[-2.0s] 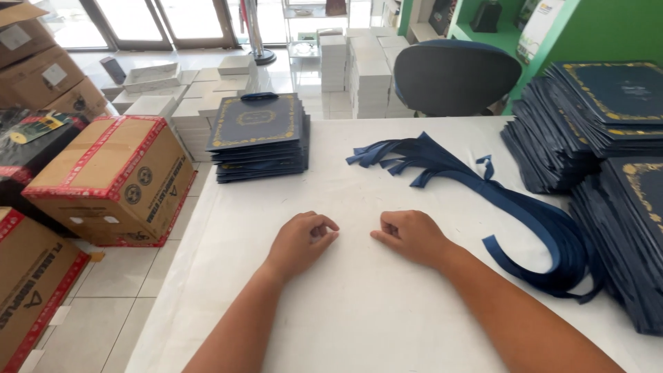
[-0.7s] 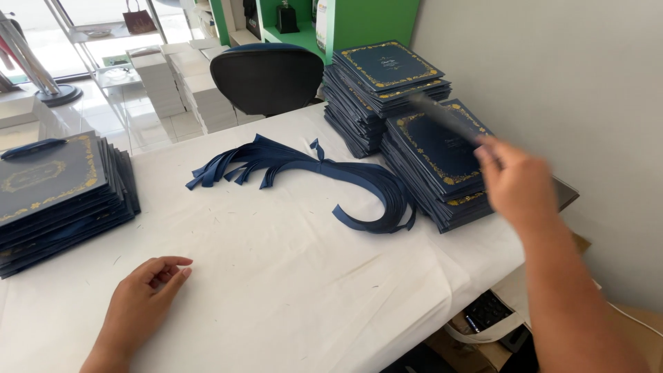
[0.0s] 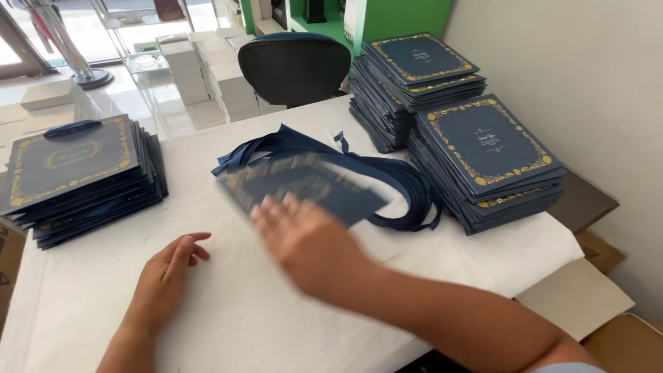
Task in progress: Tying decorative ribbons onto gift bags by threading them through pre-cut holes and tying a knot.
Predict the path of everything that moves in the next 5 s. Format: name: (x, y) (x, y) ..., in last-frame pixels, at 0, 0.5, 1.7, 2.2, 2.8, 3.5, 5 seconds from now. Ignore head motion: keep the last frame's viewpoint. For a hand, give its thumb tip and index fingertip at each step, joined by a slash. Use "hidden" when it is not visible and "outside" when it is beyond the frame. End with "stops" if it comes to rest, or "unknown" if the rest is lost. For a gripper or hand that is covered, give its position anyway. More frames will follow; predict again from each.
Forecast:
navy gift bag with gold print: (302, 191) (282, 267) (270, 301) stops
blue satin ribbon strip: hidden hidden hidden (363, 167) (371, 156) (293, 238) (269, 224)
left hand: (186, 238)/(211, 240) (230, 255)/(208, 220) (248, 270)/(239, 236) (249, 269)/(240, 237) (251, 270)/(241, 237) (270, 262)/(254, 217) (228, 244)/(231, 243)
right hand: (281, 247)/(258, 213) (292, 199)/(293, 194) (365, 170)/(374, 159) (363, 164)/(366, 170) (383, 124)/(379, 136) (270, 256)/(271, 254) (288, 205)/(290, 200)

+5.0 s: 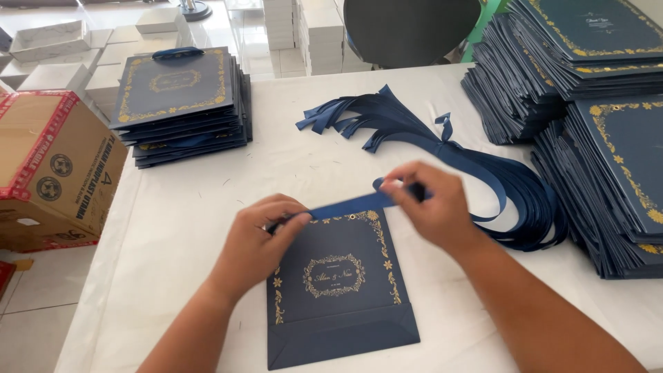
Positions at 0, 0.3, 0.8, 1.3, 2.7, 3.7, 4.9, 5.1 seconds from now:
blue satin ribbon strip: (357, 203) (394, 172) (408, 219) (436, 225) (426, 219) stops
left hand: (311, 215)/(313, 214) (296, 205)/(299, 217) (336, 239)/(322, 253) (326, 215)/(337, 222) (330, 225)/(337, 223) (340, 231)/(340, 222) (334, 227)/(337, 221) (334, 229)/(339, 222)
right hand: (383, 186)/(386, 180) (473, 115)/(475, 125) (334, 238)/(324, 213) (346, 216)/(342, 219) (341, 229)/(336, 231) (346, 225)/(344, 226) (343, 229)/(342, 228) (343, 229)/(341, 232)

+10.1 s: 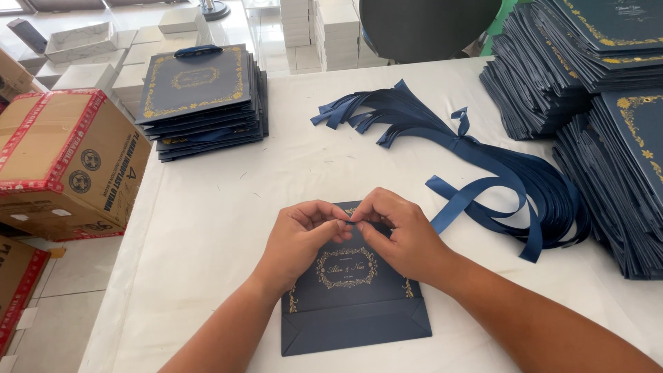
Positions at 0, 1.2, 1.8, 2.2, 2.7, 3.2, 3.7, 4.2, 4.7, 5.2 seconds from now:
blue satin ribbon strip: (441, 220) (444, 220) (446, 220) (445, 222) (441, 222) (439, 221) (441, 221) (442, 221) (451, 209) (443, 211)
left hand: (347, 225)/(351, 220) (350, 229)/(350, 225) (349, 229)/(349, 226) (349, 227)/(349, 211) (350, 226)/(351, 224) (348, 228)/(352, 227) (345, 213)/(346, 217) (349, 223)/(350, 222) (352, 248)/(339, 198) (328, 216)/(327, 208)
right hand: (360, 221)/(356, 222) (356, 227)/(352, 232) (356, 228)/(351, 234) (358, 229)/(356, 233) (356, 224)/(357, 227) (356, 228)/(356, 231) (360, 222)/(358, 228) (356, 219)/(356, 223) (371, 211)/(373, 213) (364, 217)/(364, 219)

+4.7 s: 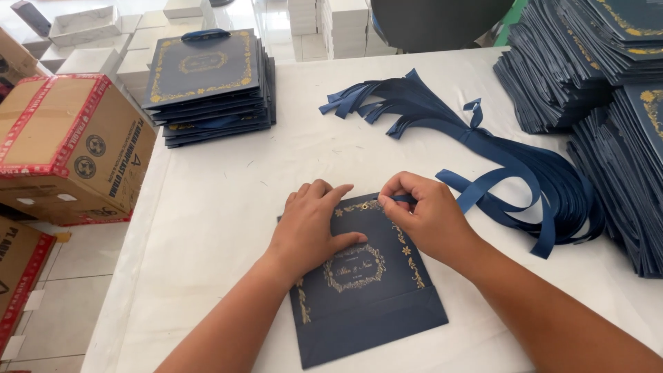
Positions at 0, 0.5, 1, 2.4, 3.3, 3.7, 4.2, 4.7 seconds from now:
navy gift bag with gold print: (360, 276) (362, 256) (368, 261) (379, 288) (378, 295) (380, 297) (382, 300) (394, 308)
blue satin ribbon strip: (464, 201) (457, 202) (456, 200) (446, 207) (445, 207) (445, 208) (444, 211) (457, 205)
left hand: (361, 238)/(348, 187) (339, 205)/(337, 196) (338, 216)/(344, 211) (359, 235)/(362, 209) (354, 232)/(363, 225) (355, 237)/(358, 233) (356, 236)/(363, 233) (355, 239)/(356, 236)
right hand: (382, 201)/(383, 203) (375, 207)/(375, 209) (374, 207)/(375, 209) (371, 221)/(376, 222) (363, 224)/(368, 225) (365, 226)/(368, 226) (361, 228)/(367, 229) (373, 212)/(361, 205)

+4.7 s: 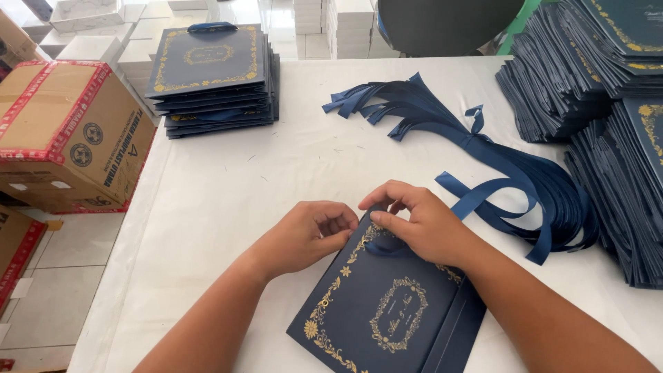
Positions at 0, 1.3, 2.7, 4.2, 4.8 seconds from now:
navy gift bag with gold print: (392, 310) (367, 300) (365, 296) (360, 298) (358, 296)
blue satin ribbon strip: (458, 209) (357, 227) (351, 219) (339, 184) (306, 207)
left hand: (355, 239)/(356, 237) (334, 234)/(337, 222) (321, 219)/(309, 225) (342, 195)/(336, 199) (312, 169)/(313, 188)
right hand: (375, 213)/(363, 205) (369, 228)/(367, 221) (371, 223)/(371, 228) (368, 239)/(370, 242) (346, 242)/(342, 214)

